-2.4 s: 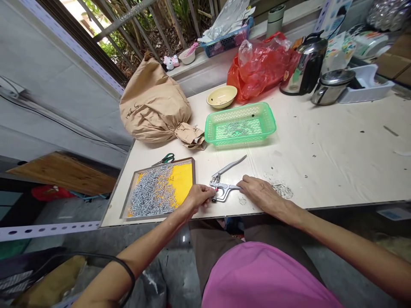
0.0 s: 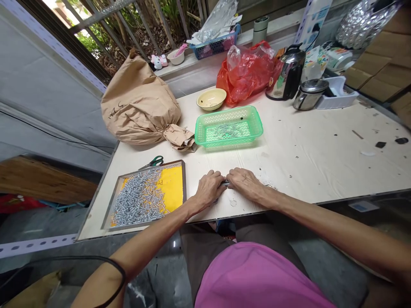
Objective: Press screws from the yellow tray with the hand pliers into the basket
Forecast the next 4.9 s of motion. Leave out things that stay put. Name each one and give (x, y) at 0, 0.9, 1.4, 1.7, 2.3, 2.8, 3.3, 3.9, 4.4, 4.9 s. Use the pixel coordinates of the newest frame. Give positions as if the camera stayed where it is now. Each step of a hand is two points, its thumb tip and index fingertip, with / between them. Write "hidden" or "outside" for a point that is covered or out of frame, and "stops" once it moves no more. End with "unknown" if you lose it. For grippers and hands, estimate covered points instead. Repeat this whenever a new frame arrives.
silver hand press pliers: (225, 183) (212, 192) (206, 197) (206, 195) (206, 195) (206, 195) (206, 195) (214, 189) stops
small silver screw: hidden hidden hidden hidden hidden (159, 195) (155, 200) (204, 196) stops
left hand: (226, 187)/(224, 183) (244, 210)/(241, 196) (245, 216)/(242, 201) (169, 193)/(173, 191) (155, 195)/(158, 197) (168, 199)/(166, 197) (158, 200)/(157, 203) (207, 194)/(205, 200) (213, 197)/(208, 201) (209, 197)/(206, 203)
right hand: (229, 185)/(230, 184) (207, 191)/(208, 192) (194, 188)/(190, 191) (219, 136)/(214, 129) (208, 170)/(204, 169) (160, 193)/(162, 196) (159, 198)/(159, 199) (225, 192)/(226, 194) (225, 188)/(227, 191) (227, 188)/(227, 191)

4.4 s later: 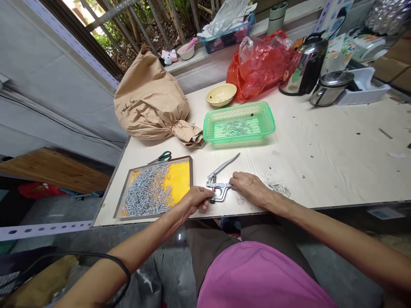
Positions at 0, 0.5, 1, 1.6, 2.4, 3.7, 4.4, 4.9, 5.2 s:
silver hand press pliers: (222, 183) (222, 183) (223, 185) (224, 186) (233, 180) (223, 188) (226, 185) stops
small silver screw: hidden hidden hidden hidden hidden hidden (210, 187) (217, 194) (217, 195)
left hand: (220, 193)/(214, 197) (216, 193)/(212, 198) (217, 197)/(214, 201) (214, 196)/(212, 203) (237, 183)/(233, 181) (186, 185)/(188, 186) (211, 186)/(209, 189) (222, 195)/(215, 198) (222, 197)/(215, 198)
right hand: (233, 185)/(234, 188) (234, 185)/(235, 188) (234, 191)/(224, 164) (235, 189)/(230, 171) (238, 181)/(239, 180) (204, 190)/(206, 192) (236, 187)/(235, 185) (242, 188)/(242, 192) (242, 188)/(242, 192)

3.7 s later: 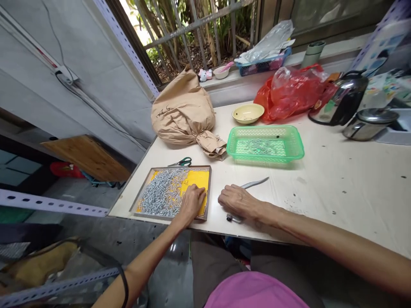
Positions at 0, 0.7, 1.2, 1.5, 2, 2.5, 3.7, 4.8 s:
silver hand press pliers: (241, 204) (245, 201) (244, 200) (244, 200) (248, 199) (250, 200) (258, 201) (248, 208)
small silver screw: hidden (229, 199) (234, 208) (234, 209) (239, 209) (239, 212) hidden hidden
left hand: (203, 192)/(204, 193) (231, 199)/(227, 201) (240, 210)/(231, 212) (239, 212)/(231, 212) (246, 211)/(236, 214) (247, 216)/(238, 218) (258, 206)/(256, 201) (279, 240)/(280, 233)
right hand: (222, 202)/(223, 203) (256, 205)/(255, 203) (261, 208)/(260, 213) (262, 208)/(261, 212) (265, 205)/(265, 209) (263, 207)/(261, 199) (263, 206)/(264, 200) (236, 213)/(237, 215)

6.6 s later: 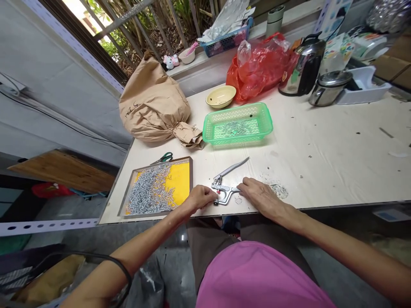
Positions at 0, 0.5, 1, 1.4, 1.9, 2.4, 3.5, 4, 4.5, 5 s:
silver hand press pliers: (228, 187) (227, 186) (227, 187) (235, 184) (235, 184) (225, 189) (220, 194) (221, 195) (225, 190) (227, 189)
left hand: (222, 195)/(211, 204) (225, 198)/(214, 205) (219, 194)/(212, 201) (236, 195)/(235, 177) (237, 188)/(234, 183) (257, 212)/(256, 194) (166, 177)/(168, 180) (167, 177)/(168, 181) (213, 196)/(211, 199) (220, 200)/(215, 205)
right hand: (243, 192)/(243, 194) (240, 198)/(230, 170) (237, 192)/(236, 179) (242, 197)/(240, 177) (240, 186)/(242, 184) (242, 169)/(242, 170) (224, 132)/(219, 125) (229, 188)/(226, 190) (241, 196)/(241, 197) (244, 195)/(241, 197)

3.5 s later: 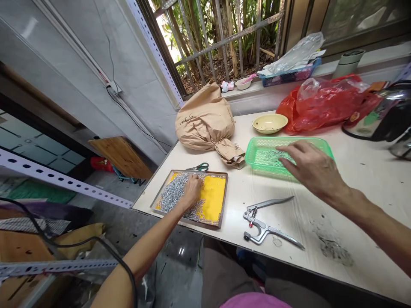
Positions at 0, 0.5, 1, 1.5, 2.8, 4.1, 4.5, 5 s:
silver hand press pliers: (263, 222) (265, 223) (267, 219) (269, 219) (270, 219) (273, 223) (282, 222) (281, 217)
small silver screw: hidden hidden (249, 220) (253, 226) (252, 226) (252, 229) hidden hidden
left hand: (202, 182)/(202, 186) (202, 183)/(202, 187) (251, 221)/(246, 223) (258, 228)/(249, 231) (261, 230)/(248, 230) (255, 224)/(248, 228) (273, 231)/(276, 212) (275, 221)/(272, 213)
right hand: (283, 157)/(278, 149) (274, 219)/(268, 220) (284, 234)/(283, 235) (287, 233)/(283, 234) (289, 234)/(282, 235) (278, 234)/(272, 213) (284, 236)/(284, 217) (281, 221)/(282, 216)

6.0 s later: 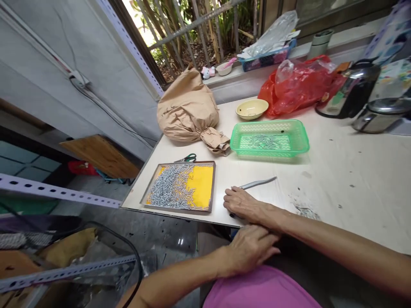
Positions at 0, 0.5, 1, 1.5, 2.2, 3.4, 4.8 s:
silver hand press pliers: (243, 205) (243, 205) (248, 200) (253, 199) (254, 198) (260, 198) (252, 197)
small silver screw: hidden hidden (196, 170) (239, 202) (239, 204) hidden hidden
left hand: (280, 256)/(280, 241) (190, 169)/(189, 174) (196, 171)/(197, 174) (239, 202)/(237, 205) (241, 205)/(237, 210) (259, 207)/(260, 190) (282, 225)/(283, 209)
right hand: (228, 208)/(230, 211) (259, 147)/(257, 140) (258, 208)/(256, 210) (266, 205)/(264, 207) (267, 204)/(264, 205) (261, 208)/(261, 188) (260, 180)/(259, 181)

